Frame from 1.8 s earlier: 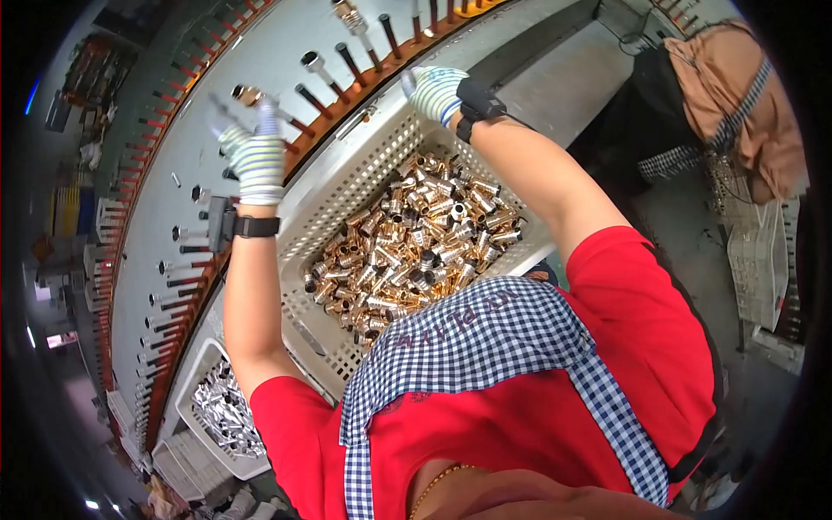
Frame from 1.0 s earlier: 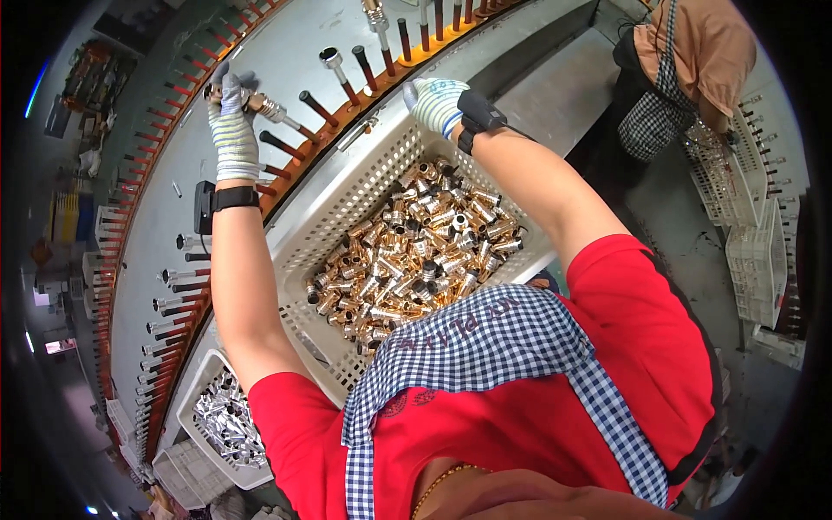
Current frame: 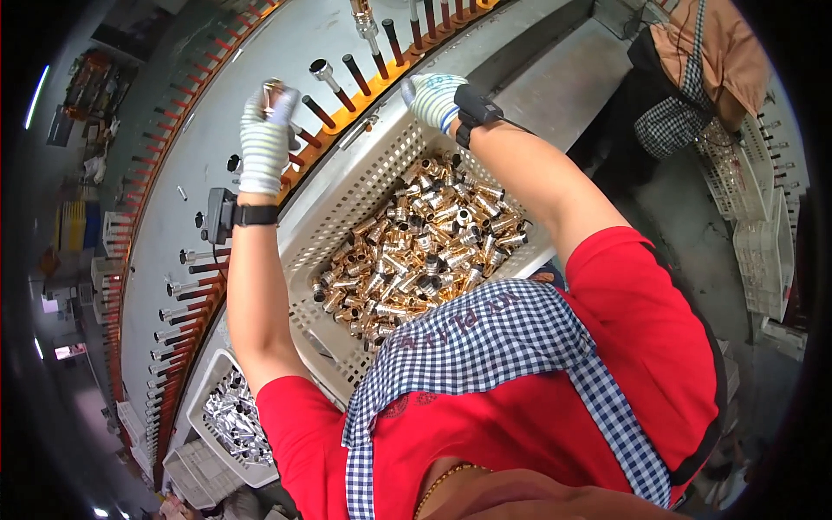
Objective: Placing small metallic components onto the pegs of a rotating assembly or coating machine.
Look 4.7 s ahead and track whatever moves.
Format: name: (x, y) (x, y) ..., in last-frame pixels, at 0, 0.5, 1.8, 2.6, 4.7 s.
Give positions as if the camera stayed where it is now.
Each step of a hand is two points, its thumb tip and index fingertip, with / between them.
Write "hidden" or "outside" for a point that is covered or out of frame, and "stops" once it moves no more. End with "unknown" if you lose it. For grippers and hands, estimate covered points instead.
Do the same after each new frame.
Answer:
gold metal sleeve: hidden hidden (226, 79) (262, 69) hidden
left hand: (302, 97)/(294, 95) (386, 148)/(375, 111) (248, 71)/(235, 66) (276, 73)/(268, 67) (136, 241)/(145, 235)
right hand: (404, 82)/(417, 89) (415, 79)/(425, 84) (400, 88)/(410, 98) (497, 173)/(503, 161) (501, 131)/(494, 136)

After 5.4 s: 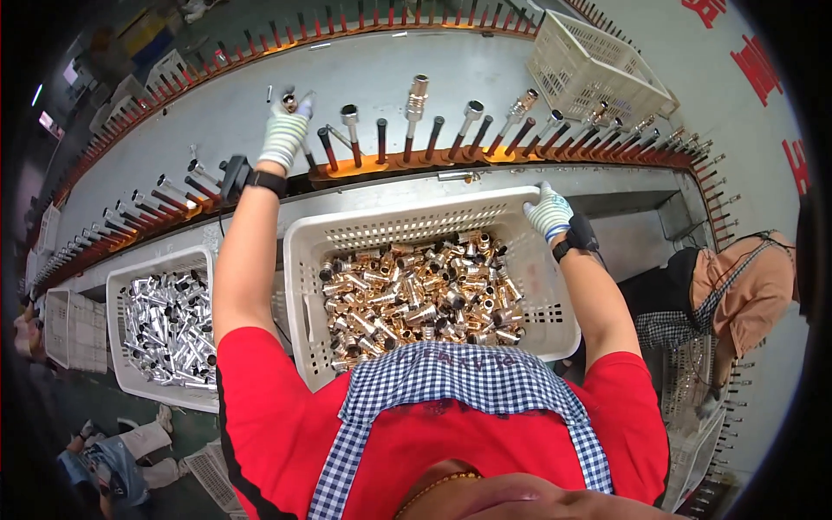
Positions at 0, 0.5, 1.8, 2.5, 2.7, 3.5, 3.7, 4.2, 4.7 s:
gold metal sleeve: (289, 101) (410, 97) hidden hidden hidden hidden hidden hidden hidden
gold metal sleeve: hidden hidden hidden (354, 96) (311, 79) (365, 84) hidden hidden hidden
gold metal sleeve: hidden hidden hidden hidden hidden hidden hidden (369, 100) (418, 103)
left hand: (313, 101)/(293, 87) (435, 110)/(443, 101) (392, 215)/(400, 192) (340, 330)/(328, 319) (338, 328)/(331, 325) (332, 299)/(302, 265) (293, 279)/(283, 260) (314, 258)/(288, 256) (311, 244)/(282, 242)
right hand: (530, 205)/(542, 190) (536, 210)/(548, 195) (554, 207)/(564, 193) (385, 125)/(391, 73) (307, 93)/(296, 76) (338, 104)/(346, 101) (355, 252)/(348, 235) (375, 102)/(358, 90) (410, 107)/(414, 101)

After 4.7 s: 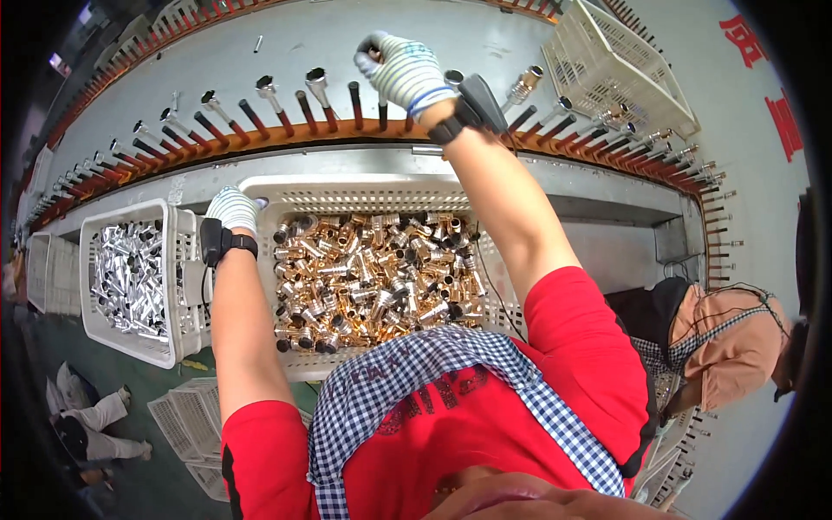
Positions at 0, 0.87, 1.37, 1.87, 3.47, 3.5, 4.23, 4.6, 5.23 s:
gold metal sleeve: (530, 78) (542, 86) (592, 106) hidden hidden hidden hidden hidden hidden
gold metal sleeve: hidden hidden hidden hidden (479, 81) (479, 84) (536, 85) (500, 219) hidden
left hand: (264, 200)/(236, 199) (265, 203)/(241, 188) (265, 207)/(241, 191) (255, 199)/(240, 185) (311, 165)/(308, 168) (308, 167)/(306, 171) (324, 160)/(321, 163) (324, 159)/(321, 162) (338, 159)/(335, 161)
right hand: (363, 60)/(370, 54) (501, 78)/(520, 60) (565, 99)/(577, 90) (472, 176)/(466, 159) (497, 69)/(489, 62) (490, 69)/(483, 62) (526, 84)/(523, 79) (505, 212)/(488, 197) (533, 73)/(524, 61)

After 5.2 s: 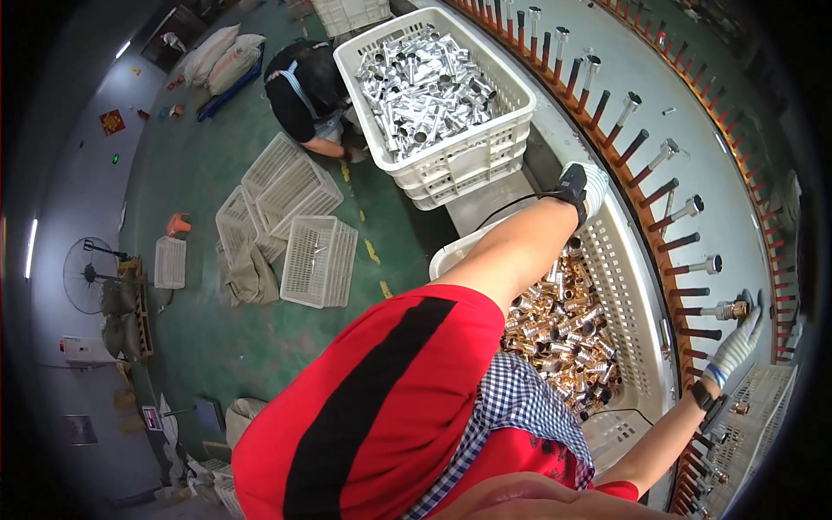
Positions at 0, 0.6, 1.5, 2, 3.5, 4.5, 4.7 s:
gold metal sleeve: (734, 309) (698, 267) hidden hidden hidden hidden hidden
left hand: (592, 188)/(589, 189) (599, 199)/(594, 197) (583, 215)/(586, 188) (575, 209)/(584, 170) (621, 249)/(633, 206) (608, 227)/(618, 192) (616, 223)/(632, 183)
right hand: (754, 307)/(758, 293) (698, 261)/(700, 241) (722, 296)/(731, 290) (689, 309)/(696, 306) (743, 445)/(748, 436) unknown

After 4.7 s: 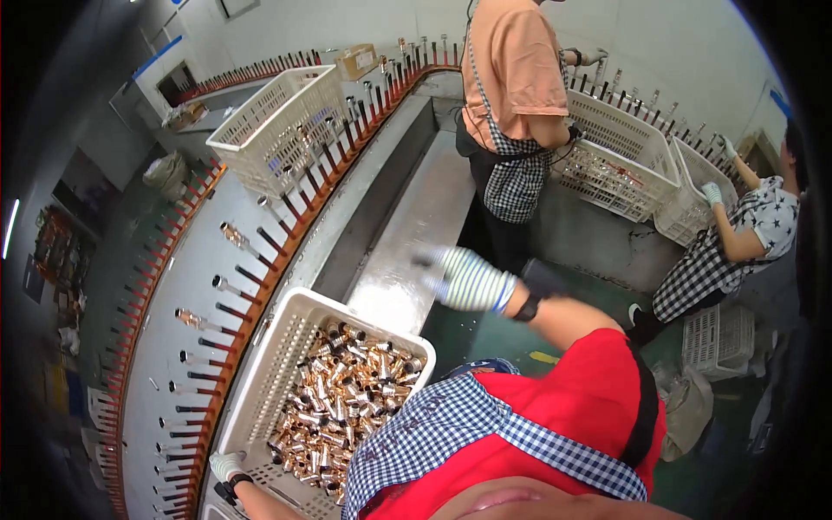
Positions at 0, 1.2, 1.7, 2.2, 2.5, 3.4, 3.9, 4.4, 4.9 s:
gold metal sleeve: (186, 316) (185, 296) (261, 257) hidden hidden hidden hidden hidden hidden
gold metal sleeve: hidden (247, 192) (247, 192) (198, 235) (173, 269) hidden hidden hidden hidden
gold metal sleeve: hidden hidden hidden hidden hidden (160, 282) (196, 254) hidden hidden
gold metal sleeve: hidden hidden hidden hidden hidden (254, 120) (254, 120) (229, 151) (332, 297)
left hand: (243, 454)/(218, 455) (163, 302)/(167, 304) (272, 316)/(268, 308) (211, 253)/(183, 240) (175, 270)/(171, 275) (173, 266)/(162, 253) (209, 239)/(211, 231) (225, 211)/(227, 201) (346, 348)/(349, 321)
right hand: (424, 278)/(413, 252) (399, 338)/(378, 314) (407, 320)/(385, 294) (403, 306)/(367, 282) (402, 309)/(366, 287) (401, 311)/(370, 303) (401, 314)/(373, 307) stops

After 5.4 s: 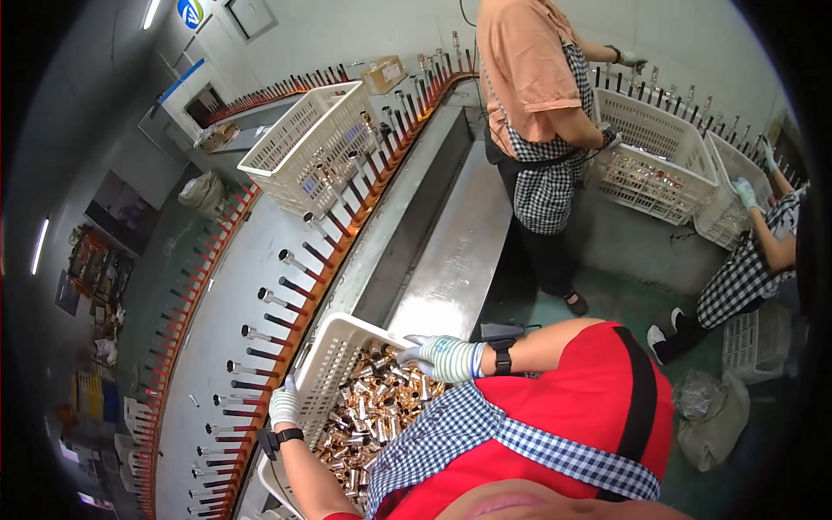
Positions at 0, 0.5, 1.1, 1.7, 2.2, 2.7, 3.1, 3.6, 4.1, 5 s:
gold metal sleeve: hidden hidden hidden hidden (217, 331) (197, 298) (194, 323) (196, 332) hidden hidden
gold metal sleeve: hidden hidden hidden hidden (268, 259) (268, 259) (217, 333) hidden hidden hidden
left hand: (289, 375)/(291, 392) (291, 374)/(291, 388) (291, 373)/(292, 386) (247, 369)/(234, 360) (221, 324)/(221, 328) (214, 286)/(196, 282) (206, 313)/(196, 314) (211, 324)/(197, 322) (321, 350)/(310, 350) (232, 343)/(221, 348)
right hand: (423, 362)/(402, 359) (424, 363)/(404, 360) (435, 368)/(407, 366) (437, 375)/(419, 376) (439, 380)/(418, 379) (445, 386)/(421, 386) (441, 383)/(420, 383) stops

